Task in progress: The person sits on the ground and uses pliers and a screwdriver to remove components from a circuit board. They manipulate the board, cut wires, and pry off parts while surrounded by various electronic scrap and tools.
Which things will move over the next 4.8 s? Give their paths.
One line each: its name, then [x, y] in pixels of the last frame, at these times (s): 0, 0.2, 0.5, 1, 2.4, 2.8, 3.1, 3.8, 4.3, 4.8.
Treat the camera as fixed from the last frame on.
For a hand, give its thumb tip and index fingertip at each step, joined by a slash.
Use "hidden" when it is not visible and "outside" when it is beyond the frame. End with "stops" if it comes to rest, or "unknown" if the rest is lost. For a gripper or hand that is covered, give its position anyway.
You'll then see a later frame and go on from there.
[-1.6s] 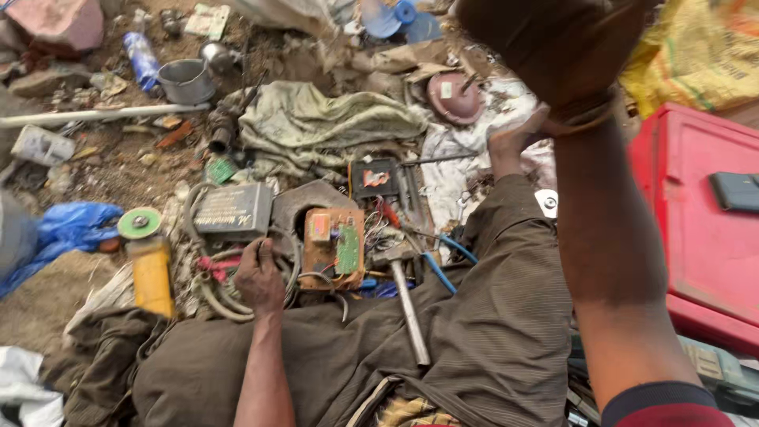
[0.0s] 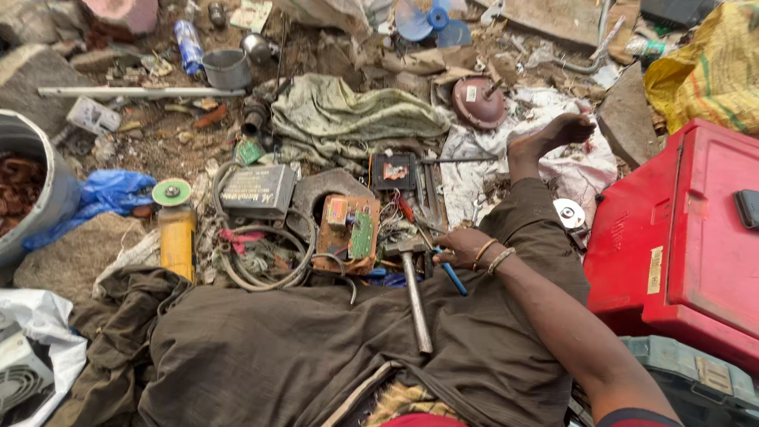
brown circuit board assembly: [347, 234] [347, 234] [347, 234] [357, 235] [364, 240] [364, 238] [366, 241] [357, 238] [340, 216] [344, 214]
blue-handled cutting pliers: [440, 255] [440, 256] [442, 257] [440, 255] [449, 252] [449, 252] [449, 252] [449, 252] [452, 250] [453, 242]
right hand: [432, 261]/[435, 246] [434, 262]/[435, 247] [437, 262]/[437, 247] [426, 253]/[430, 236] [382, 256]/[392, 223] [378, 254]/[397, 222] [401, 254]/[403, 252] [387, 263]/[391, 257] [438, 281]/[463, 248] [453, 259]/[476, 232]

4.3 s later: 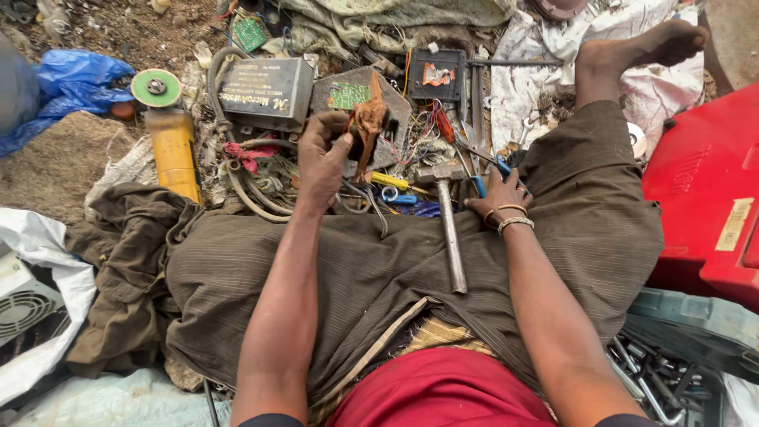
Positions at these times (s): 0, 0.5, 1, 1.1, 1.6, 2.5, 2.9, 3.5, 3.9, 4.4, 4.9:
blue-handled cutting pliers: [485, 170] [489, 161] [484, 173] [420, 227] [369, 220] [379, 235] [373, 223] [376, 224] [439, 201] [428, 97] [426, 103]
left hand: [352, 135]/[348, 118] [359, 134]/[357, 115] [358, 131]/[354, 127] [358, 132]/[356, 129] [358, 136]/[357, 139] [363, 133]/[361, 133] [358, 131]/[357, 131] [354, 126]/[352, 128] [354, 119]/[350, 114] stops
right hand: [463, 201]/[495, 166] [484, 180]/[515, 150] [485, 202]/[471, 173] [422, 253]/[402, 215] [364, 248]/[355, 225] [372, 254]/[362, 245] [367, 244]/[355, 235] [366, 250]/[360, 243] [427, 234]/[432, 205] [473, 103]/[433, 72] [478, 103]/[438, 78]

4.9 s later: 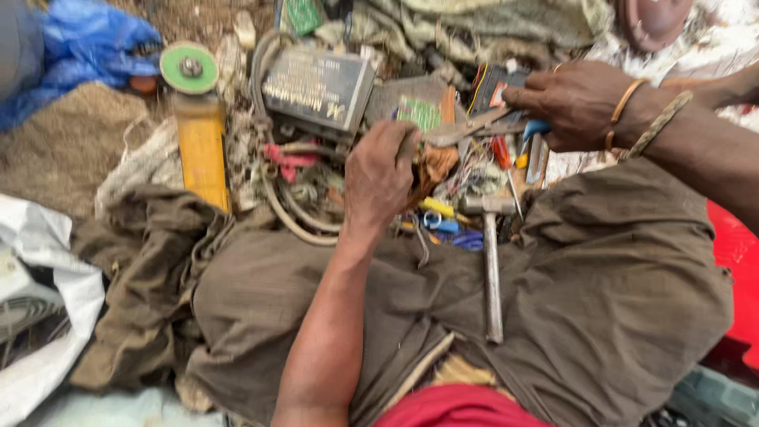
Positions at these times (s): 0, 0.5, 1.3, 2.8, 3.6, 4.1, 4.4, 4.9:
brown circuit board assembly: [432, 148] [434, 145] [432, 150] [432, 150] [421, 145] [445, 171] [443, 171] [438, 168]
blue-handled cutting pliers: [492, 125] [444, 262] [493, 164] [589, 148] [582, 153] [511, 184] [497, 183] [482, 170]
left hand: [417, 133]/[413, 128] [395, 161]/[392, 167] [382, 105]/[383, 103] [84, 392]/[60, 393] [392, 123]/[389, 102] [419, 149]/[429, 130] [419, 143]/[423, 134] [418, 139]/[430, 130]
right hand: [546, 131]/[507, 96] [432, 288]/[430, 265] [510, 198]/[518, 139] [551, 154]/[562, 146] [550, 165]/[544, 158] [515, 209]/[531, 159] [495, 211]/[513, 162] [491, 203]/[495, 150]

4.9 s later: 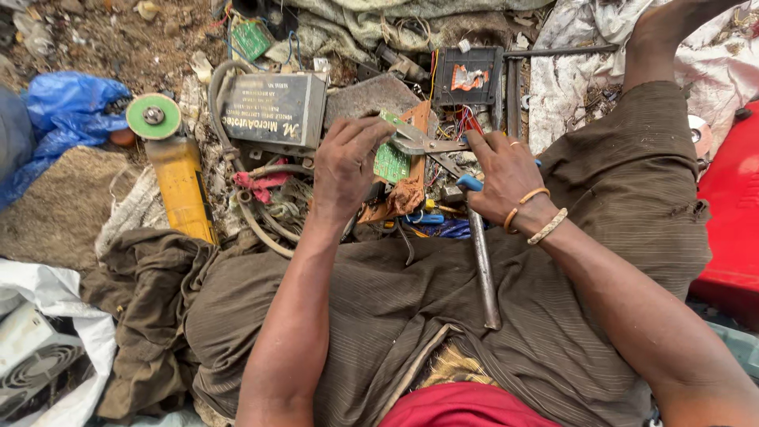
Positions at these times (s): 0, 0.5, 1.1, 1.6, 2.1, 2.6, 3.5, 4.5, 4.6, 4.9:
brown circuit board assembly: [401, 166] [401, 165] [405, 172] [405, 172] [405, 172] [411, 170] [413, 167] [419, 171] stops
blue-handled cutting pliers: [453, 158] [451, 159] [500, 152] [528, 132] [528, 162] stops
left hand: [384, 138]/[393, 127] [381, 137]/[390, 129] [253, 208]/[243, 189] outside [338, 211]/[319, 182] [396, 178]/[398, 129] [409, 173]/[394, 127] [412, 178]/[397, 130] [414, 178]/[397, 132] [419, 181]/[399, 139]
right hand: [478, 186]/[473, 132] [474, 178]/[470, 141] [514, 176]/[521, 131] [509, 146]/[528, 132] [437, 156]/[478, 110] [437, 181]/[450, 145] [413, 141]/[439, 124] [426, 128]/[446, 119] [431, 123]/[448, 113] [454, 109]/[464, 120]

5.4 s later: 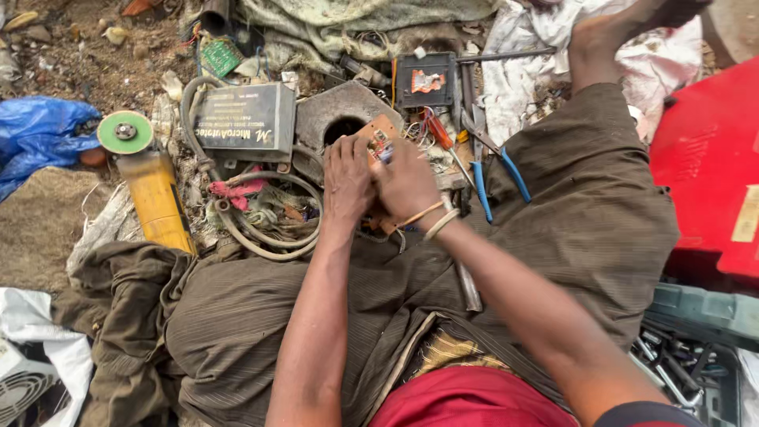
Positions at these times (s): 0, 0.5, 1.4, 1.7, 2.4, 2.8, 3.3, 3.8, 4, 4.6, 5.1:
brown circuit board assembly: [382, 166] [387, 172] [381, 170] [373, 144] [352, 157] [361, 148] [361, 146] [366, 142] [367, 139] stops
long red-handled screwdriver: [448, 144] [448, 144] [448, 144] [448, 144] [428, 128] [560, 101] [497, 233] [472, 235] [473, 231] [469, 221] [471, 201]
left hand: [369, 173]/[364, 137] [385, 175]/[363, 139] [347, 181]/[351, 148] [360, 175]/[341, 161] [345, 187]/[325, 159] [351, 180]/[328, 147] [360, 167]/[331, 137] [360, 168]/[331, 135] [363, 167]/[335, 134] [371, 166]/[343, 147] [367, 168]/[345, 148]
right hand: [380, 160]/[398, 134] [412, 135]/[412, 136] [418, 192]/[381, 144] [437, 124]/[433, 80] [418, 133]/[430, 119] [545, 119]/[554, 81] [507, 250]/[508, 222] [483, 251]/[483, 221] [486, 247]/[483, 216] [497, 236]/[484, 200] [512, 221]/[490, 186]

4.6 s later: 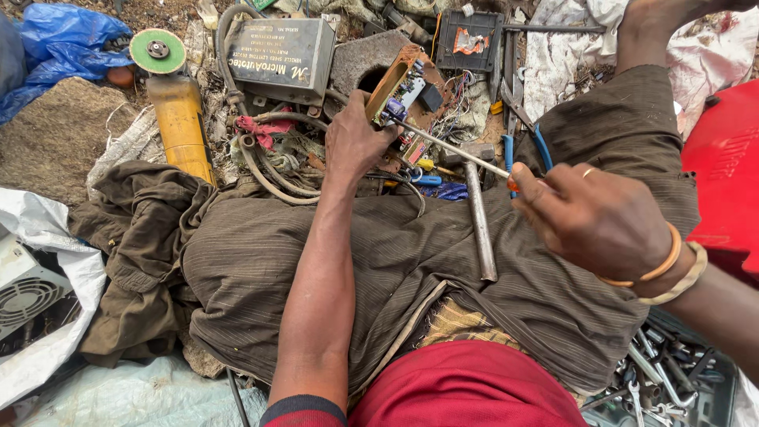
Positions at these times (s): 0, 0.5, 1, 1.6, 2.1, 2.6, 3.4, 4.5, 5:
brown circuit board assembly: [403, 100] [404, 103] [404, 108] [411, 137] [359, 137] [368, 120] [430, 143] [415, 132] [408, 124]
long red-handled screwdriver: [512, 179] [514, 166] [523, 170] [562, 198] [544, 163] [568, 156] [512, 190] [463, 97] [452, 108]
left hand: [399, 128]/[373, 105] [396, 129]/[376, 105] [399, 138]/[373, 117] [385, 162]/[380, 128] [337, 154]/[326, 121] [373, 138]/[343, 90] [443, 163]/[429, 103] [414, 156]/[390, 120] [400, 142]/[371, 107]
right hand: [528, 208]/[520, 169] [543, 197]/[525, 158] [521, 182]/[520, 166] [577, 220]/[569, 184] [551, 169]/[543, 161] [575, 177]/[549, 160] [490, 194]/[489, 207] [442, 108]/[446, 95] [434, 106]/[445, 103]

